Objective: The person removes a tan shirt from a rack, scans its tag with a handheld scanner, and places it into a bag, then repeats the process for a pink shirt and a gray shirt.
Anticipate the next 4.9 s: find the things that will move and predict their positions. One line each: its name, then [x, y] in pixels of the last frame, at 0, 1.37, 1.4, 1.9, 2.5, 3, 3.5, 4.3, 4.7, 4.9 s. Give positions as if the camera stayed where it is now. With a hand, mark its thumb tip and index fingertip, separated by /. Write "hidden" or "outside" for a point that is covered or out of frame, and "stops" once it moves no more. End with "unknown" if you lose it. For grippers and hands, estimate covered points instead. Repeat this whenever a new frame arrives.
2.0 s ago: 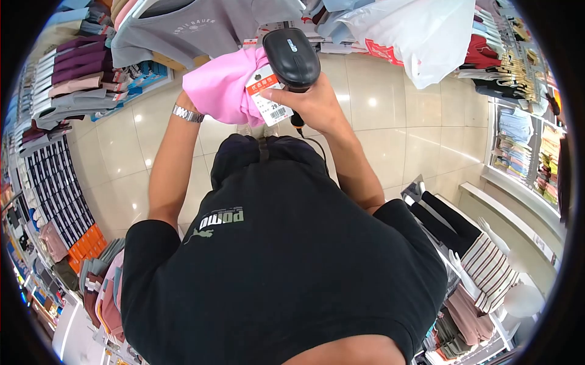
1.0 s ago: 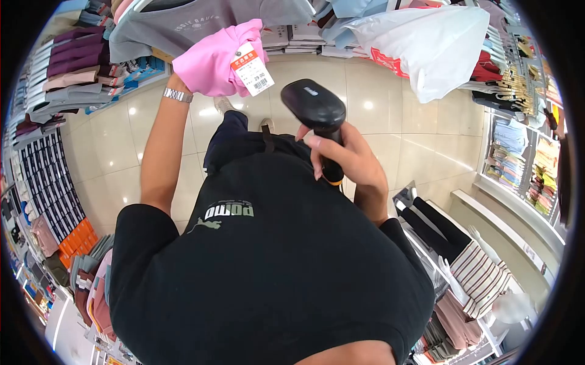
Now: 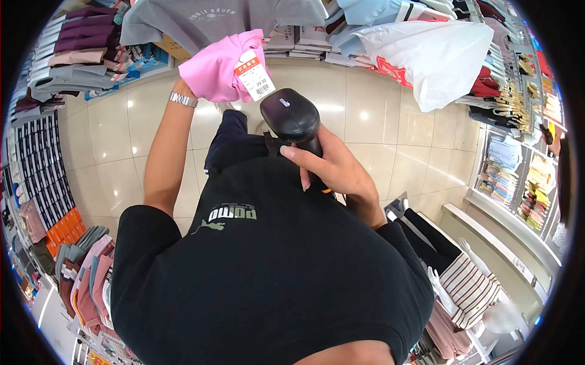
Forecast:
pink T-shirt: [218, 69] [224, 73] [225, 73] [265, 108] [286, 93] [284, 78] [289, 74] [270, 71] [293, 82] [256, 75]
black handheld barcode scanner: [291, 116] [313, 98] [320, 92] [308, 71] [354, 78] [333, 129] [347, 94] [352, 88] [340, 129] [291, 119]
left hand: [234, 73]/[238, 49] [257, 87]/[275, 60] [258, 89]/[278, 60] [242, 141]/[253, 122] [234, 74]/[265, 78] [271, 56]/[283, 45] [279, 65]/[278, 61] [223, 14]/[235, 15] [297, 60]/[299, 66] [266, 36]/[276, 41]
right hand: [287, 151]/[289, 138] [306, 135]/[298, 119] [312, 128]/[302, 113] [318, 73]/[299, 68] [368, 112]/[339, 61] [341, 157]/[318, 120] [350, 121]/[328, 83] [349, 116]/[346, 95] [342, 153]/[326, 101] [318, 137]/[293, 105]

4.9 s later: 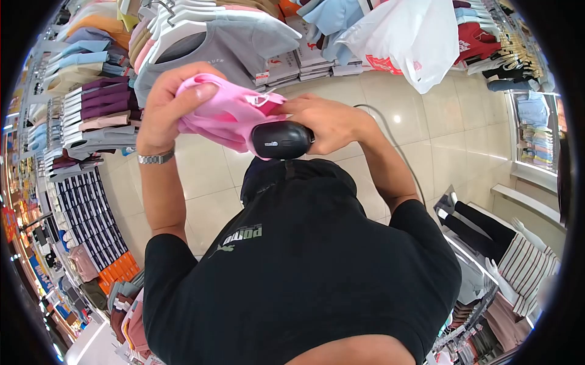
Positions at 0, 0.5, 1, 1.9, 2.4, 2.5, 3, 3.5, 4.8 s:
pink T-shirt: [229, 114] [240, 91] [357, 111] [269, 102] [259, 79] [254, 77] [230, 108] [216, 137] [202, 119]
black handheld barcode scanner: [282, 140] [318, 70] [319, 69] [324, 92] [319, 54] [319, 60] [294, 99] [244, 102] [234, 126]
left hand: [207, 90]/[222, 88] [158, 78]/[164, 69] [348, 113]/[355, 98] [241, 81]/[233, 75] [196, 67]/[197, 69] [194, 64]/[198, 65] [201, 90]/[211, 88] [202, 124]/[211, 126] [182, 100]/[197, 94]
right hand: [310, 149]/[281, 128] [353, 85]/[311, 52] [357, 89]/[339, 78] [351, 111]/[348, 92] [343, 75]/[344, 63] [341, 82]/[340, 66] [310, 116]/[295, 101] [244, 100]/[242, 118] [247, 137]/[224, 111]

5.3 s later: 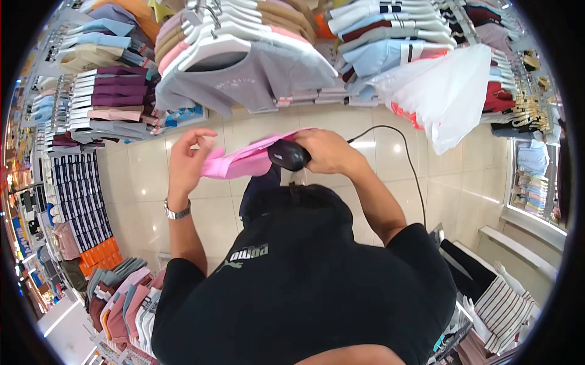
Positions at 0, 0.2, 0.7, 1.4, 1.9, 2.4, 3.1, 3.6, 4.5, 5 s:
pink T-shirt: [242, 160] [256, 152] [227, 131] [188, 94] [176, 97] [179, 100] [193, 89] [199, 89] [281, 186] [284, 195]
black handheld barcode scanner: [289, 155] [294, 150] [275, 135] outside outside outside outside [449, 113] [373, 172] [432, 166]
white clothes hanger: hidden hidden outside outside outside outside outside [403, 45] [312, 105] [318, 88]
left hand: [213, 140]/[215, 139] [237, 169]/[227, 160] [197, 129]/[193, 125] [190, 74]/[194, 86] [179, 85]/[186, 82] [178, 95]/[188, 86] [181, 89]/[198, 65] [178, 54]/[193, 22] [272, 125]/[295, 104] [306, 146]/[301, 120]
right hand: [309, 160]/[299, 149] [313, 156]/[307, 145] [292, 145]/[287, 132] outside outside outside outside [422, 110]/[449, 98] [369, 169]/[392, 163] [408, 155]/[425, 153]

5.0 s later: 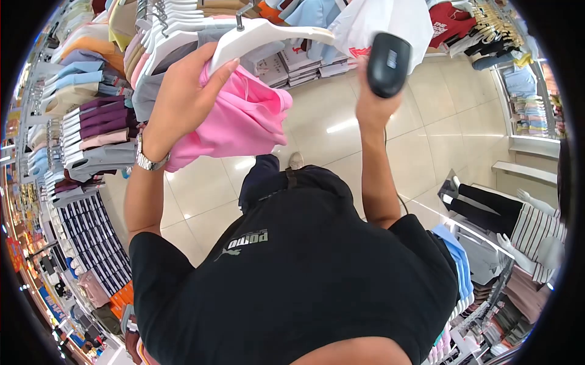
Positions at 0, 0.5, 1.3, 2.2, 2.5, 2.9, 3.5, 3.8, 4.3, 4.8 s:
pink T-shirt: [238, 119] [243, 131] [241, 125] [268, 95] [259, 98] [267, 83] [269, 80] [288, 70] outside outside
black handheld barcode scanner: [388, 65] [298, 74] [292, 62] [289, 29] [284, 32] [327, 7] [325, 36] [358, 27] hidden hidden
white clothes hanger: [249, 35] [252, 58] [225, 103] [251, 57] [240, 58] [217, 45] [245, 33] [270, 18] hidden hidden
left hand: [237, 64]/[232, 52] [236, 90]/[230, 74] [211, 118]/[208, 109] [207, 108]/[202, 93] [207, 102]/[204, 87] [202, 67]/[196, 65] [227, 59]/[222, 49] [237, 53]/[231, 36] [108, 29]/[114, 25] [163, 2]/[170, 0]
right hand: [358, 63]/[376, 57] [287, 89]/[295, 82] [283, 101]/[289, 70] [296, 61]/[284, 24] [297, 59]/[281, 24] [318, 48]/[315, 17] [332, 59]/[323, 24] [362, 50]/[359, 16] outside unknown

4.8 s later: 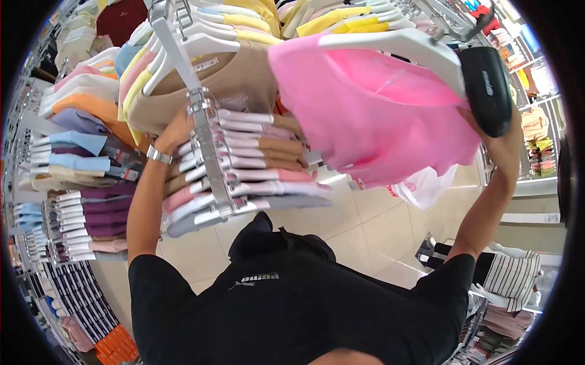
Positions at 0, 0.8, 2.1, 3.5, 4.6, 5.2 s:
pink T-shirt: [375, 114] [228, 71] [203, 100] [185, 103] [190, 99] [193, 106]
black handheld barcode scanner: [486, 90] [281, 1] [296, 54] [299, 91] [301, 72] [317, 83]
white clothes hanger: [425, 48] [202, 21] [178, 62] stops
left hand: [207, 111]/[215, 107] [214, 111]/[225, 111] [153, 131]/[154, 129] [130, 128]/[114, 109] [137, 138]/[135, 136] [130, 156]/[128, 153]
right hand: [465, 112]/[474, 88] [286, 28]/outside [276, 77]/[288, 55] [276, 108]/[285, 95] [282, 83]/[292, 76] [295, 95]/[303, 85]

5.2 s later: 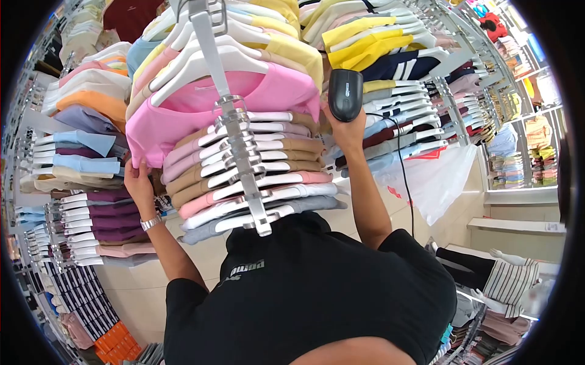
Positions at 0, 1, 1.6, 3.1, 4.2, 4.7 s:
pink T-shirt: [215, 109] [217, 94] stops
black handheld barcode scanner: [346, 94] [357, 209] [460, 251] [470, 197] [345, 216] [344, 232]
white plastic bag with red logo: [434, 181] [434, 181] [434, 181] [410, 228] [275, 255] [278, 262]
left hand: [142, 159]/[140, 155] [240, 248]/[217, 231] [349, 260]/[350, 248] [401, 255]/[399, 249] [224, 268]/[217, 251] [243, 255]/[239, 244]
right hand: [323, 105]/[331, 95] [346, 230]/[346, 217] [443, 251]/[450, 244] [453, 210]/[456, 200] [312, 239]/[321, 227] [310, 254]/[318, 238]

